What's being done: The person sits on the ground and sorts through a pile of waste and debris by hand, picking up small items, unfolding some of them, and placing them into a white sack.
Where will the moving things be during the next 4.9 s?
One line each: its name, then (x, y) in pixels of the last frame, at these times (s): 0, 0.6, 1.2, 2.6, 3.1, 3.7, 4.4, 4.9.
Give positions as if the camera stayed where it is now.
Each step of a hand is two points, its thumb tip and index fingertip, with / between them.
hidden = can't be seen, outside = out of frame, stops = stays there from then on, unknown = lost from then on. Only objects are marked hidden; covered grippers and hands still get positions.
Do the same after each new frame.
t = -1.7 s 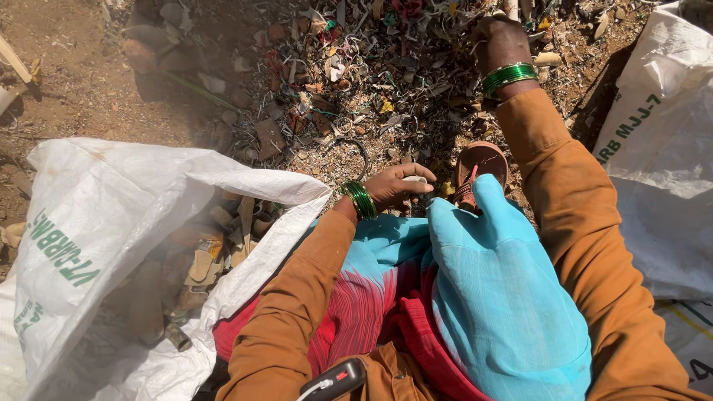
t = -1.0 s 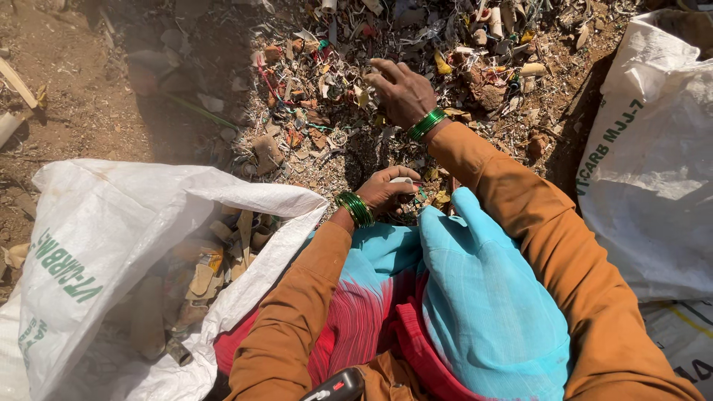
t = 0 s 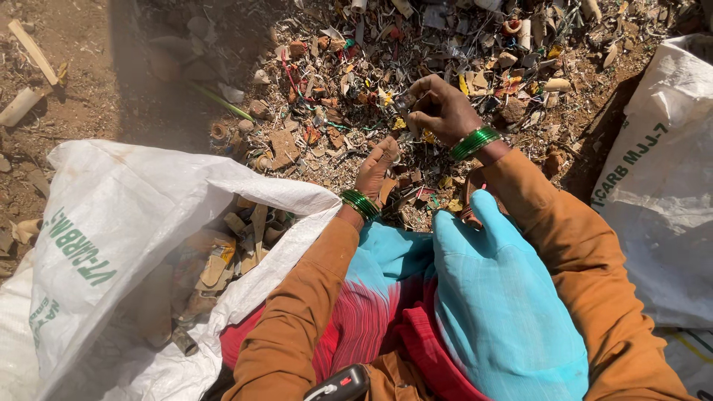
handful of small tan plastic fragments: (385, 184) (395, 167) (396, 165) (401, 168) (378, 154) stops
left hand: (393, 145)/(400, 138) (412, 162)/(412, 168) (411, 160)/(411, 170) (416, 165)/(415, 174) (393, 150)/(393, 157) stops
right hand: (412, 116)/(413, 93) (451, 45)/(420, 8) (435, 54)/(411, 42) (427, 45)/(429, 40) (449, 113)/(444, 107) (402, 129)/(411, 117) (453, 151)/(436, 145) (442, 144)/(451, 121)

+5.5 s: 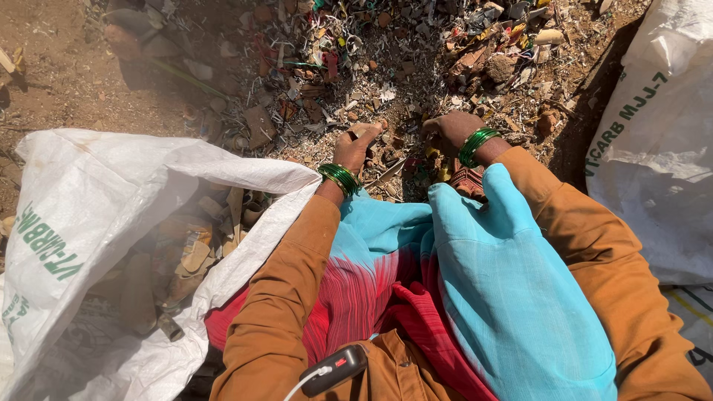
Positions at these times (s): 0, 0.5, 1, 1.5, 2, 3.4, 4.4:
small beige plastic shard: hidden hidden hidden (428, 20) (418, 84) hidden hidden
handful of small tan plastic fragments: (363, 130) (363, 129) (351, 124) (325, 109) (318, 220) hidden hidden
left hand: (378, 127)/(380, 130) (378, 126)/(378, 132) (366, 116)/(367, 119) (338, 96)/(342, 101) (341, 240)/(337, 231) (370, 178)/(370, 168) (372, 182)/(362, 176)
right hand: (438, 142)/(431, 133) (447, 169)/(443, 170) (421, 90)/(421, 86) (432, 23)/(436, 25) (427, 85)/(429, 85) (331, 79)/(321, 70) (334, 65)/(317, 58)

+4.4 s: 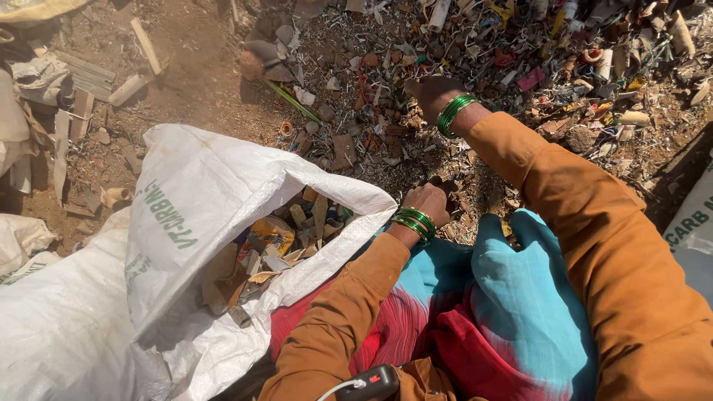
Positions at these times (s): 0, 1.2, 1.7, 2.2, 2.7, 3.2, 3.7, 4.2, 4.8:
short beige pipe piece: (440, 13) hidden (426, 155) (429, 171) (431, 169) (434, 172) (427, 166) (431, 171) (433, 173)
left hand: (446, 214)/(437, 207) (453, 178)/(460, 167) (437, 167)/(426, 157) (440, 149)/(437, 153) (448, 149)/(442, 155) (452, 153)/(447, 159) (446, 147)/(439, 142) (448, 149)/(442, 153) (447, 153)/(441, 151)
right hand: (431, 101)/(416, 92) (447, 35)/(425, 21) (431, 152)/(421, 137) (449, 88)/(428, 73) (504, 33)/(515, 2) outside (452, 161)/(447, 138) (493, 116)/(487, 92) (572, 39)/(569, 4)

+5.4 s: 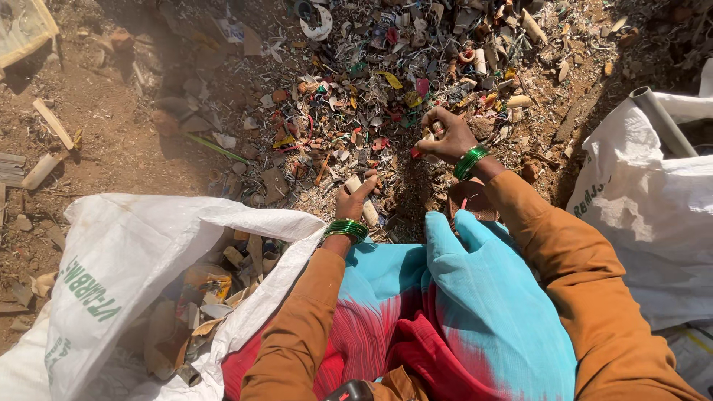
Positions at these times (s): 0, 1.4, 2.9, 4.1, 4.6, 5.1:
white pipe valve with red handle: (427, 141) (392, 176) (252, 285) stops
left hand: (374, 178)/(373, 176) (377, 180)/(374, 181) (358, 211)/(356, 185) (212, 295)/(220, 280) (278, 284)/(282, 266) (333, 258)/(337, 250)
right hand: (423, 146)/(429, 129) (393, 187)/(392, 168) (360, 114)/(362, 81) (345, 68)/(330, 70) (338, 89)/(346, 79) (352, 168)/(340, 160)

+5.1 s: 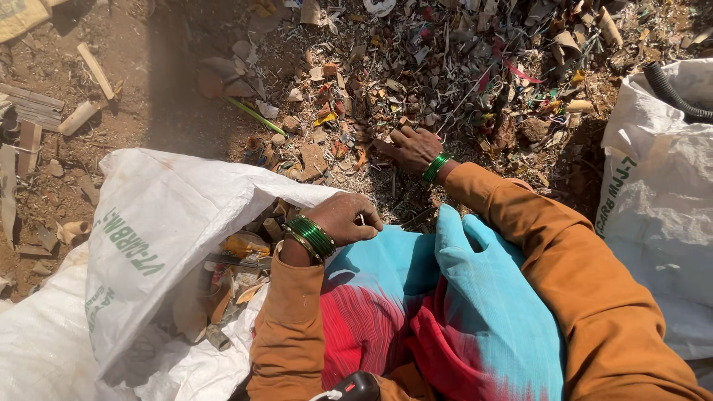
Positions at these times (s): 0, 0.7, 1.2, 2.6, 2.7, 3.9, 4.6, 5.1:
bunch of mixed scraps and wire bits: hidden (427, 83) (452, 105) (499, 71) (495, 75) (513, 132) (531, 166) outside
left hand: (372, 235)/(376, 227) (377, 227)/(381, 218) (381, 228)/(383, 216) (390, 226)/(392, 214) (390, 226)/(392, 215) (390, 226)/(394, 213) (384, 214)/(392, 204) (365, 236)/(379, 230)
right hand: (392, 147)/(381, 138) (421, 84)/(437, 73) (447, 113)/(460, 102) (491, 80)/(503, 58) (487, 88)/(495, 68) (503, 146)/(513, 126) (522, 167)/(537, 150) outside

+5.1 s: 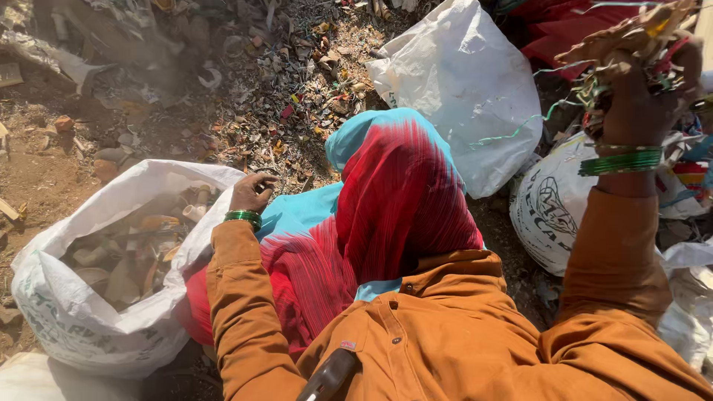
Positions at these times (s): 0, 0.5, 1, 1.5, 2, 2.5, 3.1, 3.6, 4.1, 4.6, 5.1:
left hand: (270, 190)/(275, 180) (241, 201)/(244, 188) (287, 216)/(290, 207) (313, 228)/(315, 216) (310, 192)/(308, 183) stops

